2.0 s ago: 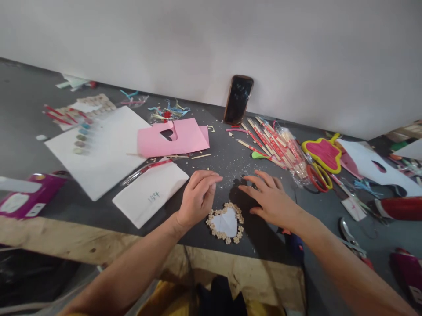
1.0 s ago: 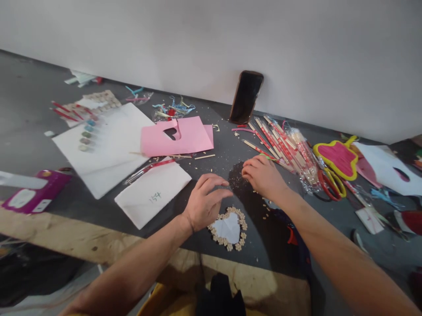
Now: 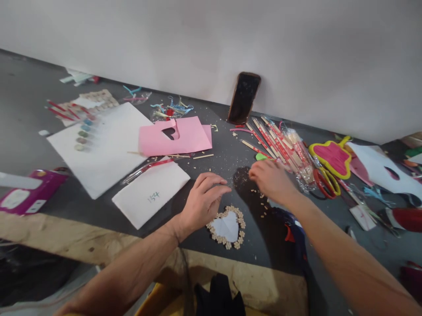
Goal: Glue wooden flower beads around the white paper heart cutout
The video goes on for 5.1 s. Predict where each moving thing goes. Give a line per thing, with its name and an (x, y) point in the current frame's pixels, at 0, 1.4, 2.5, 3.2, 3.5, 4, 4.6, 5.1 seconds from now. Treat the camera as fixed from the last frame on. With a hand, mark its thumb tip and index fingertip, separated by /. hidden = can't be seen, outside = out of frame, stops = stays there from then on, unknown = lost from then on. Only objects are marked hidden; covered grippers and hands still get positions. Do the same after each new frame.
left hand: (220, 191)/(232, 191) (225, 226)/(244, 225) (237, 235)/(243, 224) (237, 237)/(244, 224) (235, 235)/(244, 225) (224, 202)/(234, 202) (234, 215)/(242, 213) (233, 216)/(242, 215)
right hand: (254, 176)/(253, 180) (280, 218)/(273, 196) (247, 233)/(244, 225) (249, 229)/(243, 225) (249, 229)/(243, 225) (252, 230)/(249, 222) (243, 222)/(245, 223) (243, 222)/(243, 225)

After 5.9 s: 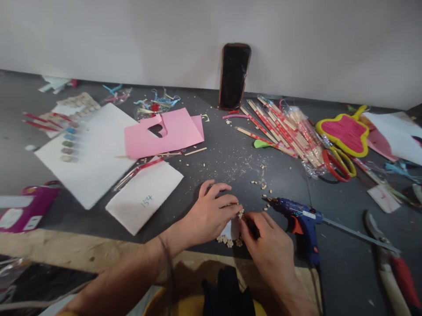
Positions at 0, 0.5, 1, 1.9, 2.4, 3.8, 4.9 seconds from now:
blue hot glue gun: (303, 220) (303, 220) (303, 220) (303, 220) (303, 220) (303, 220) (311, 245)
left hand: (230, 212)/(243, 210) (230, 211)/(243, 210) (230, 212)/(242, 209) (230, 212)/(243, 210) (230, 212)/(242, 210) (232, 189)/(240, 178) (243, 222)/(247, 215)
right hand: (244, 219)/(245, 219) (244, 217)/(245, 218) (243, 217)/(246, 220) (243, 216)/(247, 221) (242, 218)/(246, 217) (302, 237)/(311, 227) (305, 257)/(303, 247)

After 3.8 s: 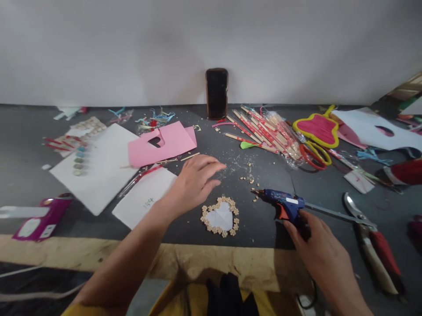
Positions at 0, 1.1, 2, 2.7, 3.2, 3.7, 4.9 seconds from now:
blue hot glue gun: (288, 205) (293, 225) (279, 243) (282, 246) (297, 246) (319, 256) (292, 219)
left hand: (219, 181)/(226, 171) (234, 212)/(237, 206) (237, 213)/(237, 212) (239, 207)/(239, 209) (240, 203)/(234, 206) (232, 220)/(229, 226) (164, 228)/(165, 220)
right hand: (287, 220)/(297, 212) (288, 235)/(290, 229) (273, 261)/(273, 243) (279, 261)/(280, 240) (293, 263)/(291, 246) (312, 272)/(310, 254) (281, 233)/(282, 225)

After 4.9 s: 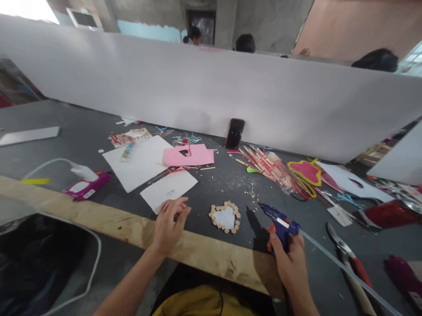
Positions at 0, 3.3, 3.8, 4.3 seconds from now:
blue hot glue gun: (282, 225) hidden (269, 242) hidden
left hand: (186, 206)/(189, 201) (234, 211)/(237, 215) stops

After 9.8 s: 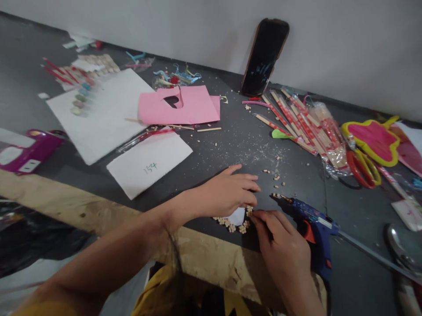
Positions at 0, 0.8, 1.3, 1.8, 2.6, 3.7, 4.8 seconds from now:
white paper heart edged with wooden flower beads: (235, 217) (235, 217) (235, 217) (235, 217) (235, 217) (236, 206) (229, 210)
left hand: (247, 200)/(251, 209) (247, 201)/(251, 208) (247, 202)/(251, 209) (242, 193)/(259, 198) (233, 219)/(244, 204) (241, 227)/(244, 202) (226, 217)/(228, 178)
right hand: (257, 216)/(253, 215) (265, 223)/(257, 219) (264, 243)/(257, 233) (264, 242)/(258, 234) (268, 214)/(259, 198) (259, 206)/(252, 196) (260, 205)/(255, 193)

